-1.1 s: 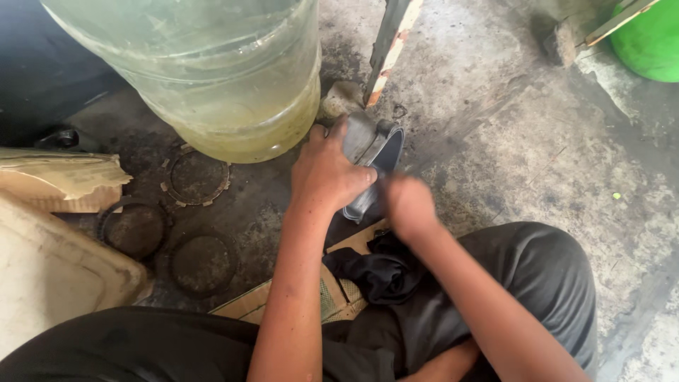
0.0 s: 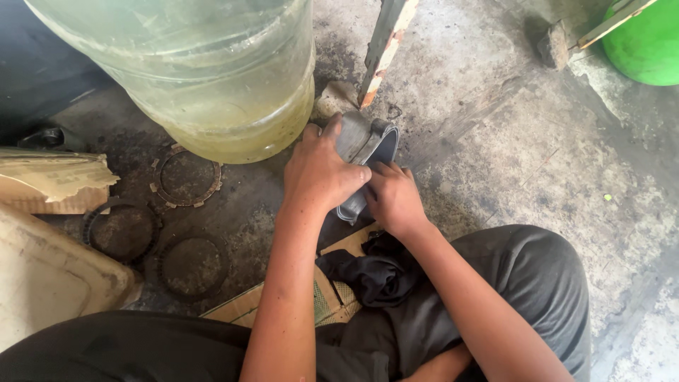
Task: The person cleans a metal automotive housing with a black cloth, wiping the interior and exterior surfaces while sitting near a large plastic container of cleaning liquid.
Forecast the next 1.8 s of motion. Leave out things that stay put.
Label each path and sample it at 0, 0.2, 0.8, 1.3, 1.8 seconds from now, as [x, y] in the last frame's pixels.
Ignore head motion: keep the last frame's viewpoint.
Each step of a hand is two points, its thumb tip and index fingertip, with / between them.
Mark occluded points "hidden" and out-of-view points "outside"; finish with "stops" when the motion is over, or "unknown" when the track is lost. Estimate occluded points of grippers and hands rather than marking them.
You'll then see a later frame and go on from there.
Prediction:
right hand: [368, 193]/[366, 182] [364, 200]/[357, 187] [378, 239]/[353, 211] [363, 223]/[343, 201] [365, 225]/[349, 209]

